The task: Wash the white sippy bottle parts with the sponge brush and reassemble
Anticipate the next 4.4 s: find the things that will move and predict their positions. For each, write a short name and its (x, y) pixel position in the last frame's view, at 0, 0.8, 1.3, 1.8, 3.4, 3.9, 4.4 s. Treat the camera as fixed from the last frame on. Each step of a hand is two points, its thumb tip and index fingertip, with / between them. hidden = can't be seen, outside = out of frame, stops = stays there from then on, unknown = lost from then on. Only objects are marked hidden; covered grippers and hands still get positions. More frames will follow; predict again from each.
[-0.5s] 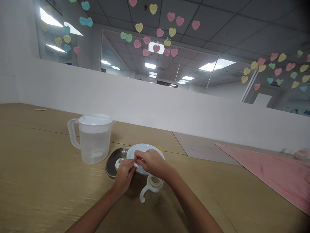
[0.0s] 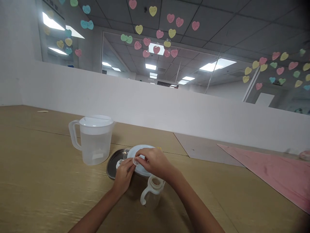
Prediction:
clear silicone nipple with straw: (136, 161) (136, 161) (140, 163) (141, 163) (141, 160) (149, 161) (146, 153)
thin wire straw brush: hidden hidden (159, 135) (150, 152) hidden (141, 163) (141, 163)
left hand: (136, 163)/(139, 164) (136, 163)/(140, 165) (138, 165)/(142, 166) (139, 165)/(142, 166) (134, 161)/(137, 160) (119, 165)/(126, 154) (119, 166)/(124, 155)
right hand: (137, 158)/(137, 162) (138, 157)/(139, 162) (176, 133)/(170, 132) (165, 148)/(161, 149) (144, 164)/(142, 164) (144, 157)/(143, 160) (146, 155)/(146, 160)

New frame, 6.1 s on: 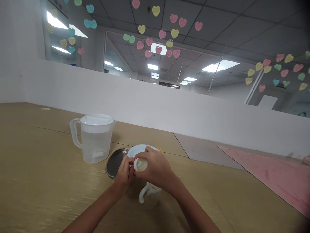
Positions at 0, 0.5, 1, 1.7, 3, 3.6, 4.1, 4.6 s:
clear sippy bottle with white handles: (152, 195) (152, 195) (152, 195) (152, 195) (151, 190) stops
white screw collar ring: (140, 164) (139, 169) (138, 173) (154, 156) (154, 177) (154, 178) stops
clear silicone nipple with straw: (140, 164) (139, 169) (138, 172) (154, 155) (155, 170) (155, 173) (155, 173) (155, 176)
left hand: (133, 164)/(136, 165) (135, 165)/(136, 166) (132, 165)/(135, 168) (147, 197)/(149, 172) (150, 191)/(153, 170) stops
right hand: (138, 172)/(134, 164) (139, 175)/(133, 168) (140, 179)/(131, 173) (152, 159)/(148, 154) (159, 168)/(154, 169) (157, 169)/(160, 172) (162, 171)/(154, 175) (151, 170)/(157, 170)

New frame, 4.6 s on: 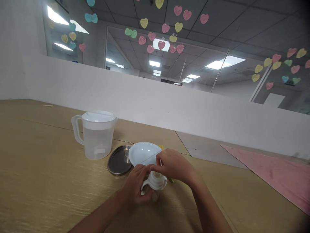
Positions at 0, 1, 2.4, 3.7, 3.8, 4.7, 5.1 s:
clear dome bottle cap: hidden (126, 155) (126, 156) (160, 163) (158, 162) (154, 170) (155, 170)
left hand: (150, 190)/(155, 168) (130, 156)/(130, 146) (128, 157)/(128, 155) (147, 191)/(153, 175) (144, 188)/(151, 173) (143, 185)/(144, 181) (143, 184)/(144, 181)
right hand: (153, 168)/(159, 168) (145, 179)/(149, 163) (143, 182)/(150, 163) (159, 166)/(157, 157) (159, 169)/(154, 160) (152, 181)/(152, 167) (150, 181)/(155, 171)

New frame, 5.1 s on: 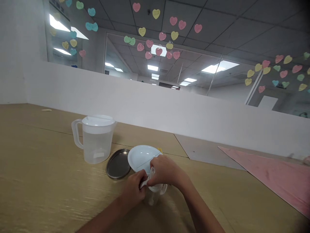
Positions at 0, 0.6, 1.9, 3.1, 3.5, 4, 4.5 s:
white screw collar ring: hidden hidden (156, 180) (157, 181) (155, 182) (154, 182) (152, 187)
clear silicone nipple with straw: hidden hidden (157, 177) (159, 175) (157, 175) (155, 176) (153, 182)
clear dome bottle cap: (153, 173) (153, 175) (161, 168) (143, 159) stops
left hand: (142, 187)/(143, 184) (142, 188)/(142, 185) (142, 191)/(144, 186) (142, 190)/(145, 185) (142, 189)/(144, 185) (142, 189)/(148, 182) (146, 186)/(153, 181)
right hand: (149, 184)/(153, 173) (150, 190)/(152, 175) (154, 159)/(154, 154) (148, 160)/(153, 171) (154, 186)/(151, 176) (157, 185)/(150, 178) (158, 193)/(144, 187)

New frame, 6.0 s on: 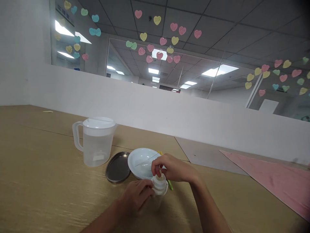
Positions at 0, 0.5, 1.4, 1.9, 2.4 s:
white screw collar ring: (159, 181) (158, 154) (143, 169) (137, 172) (139, 174)
clear silicone nipple with straw: (160, 175) (163, 151) (145, 163) (141, 169) (146, 172)
left hand: (147, 194)/(152, 196) (148, 196)/(154, 192) (143, 176)/(140, 160) (141, 174)/(139, 164) (144, 178)/(140, 166)
right hand: (168, 172)/(156, 178) (167, 148)/(161, 149) (144, 161)/(149, 161) (136, 175)/(138, 167) (143, 171)/(137, 167)

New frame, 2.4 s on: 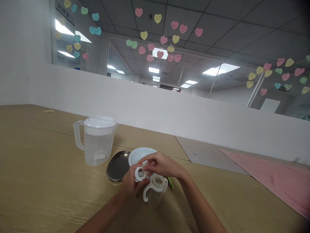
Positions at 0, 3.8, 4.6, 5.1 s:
left hand: (145, 177)/(141, 165) (111, 148)/(82, 142) unknown

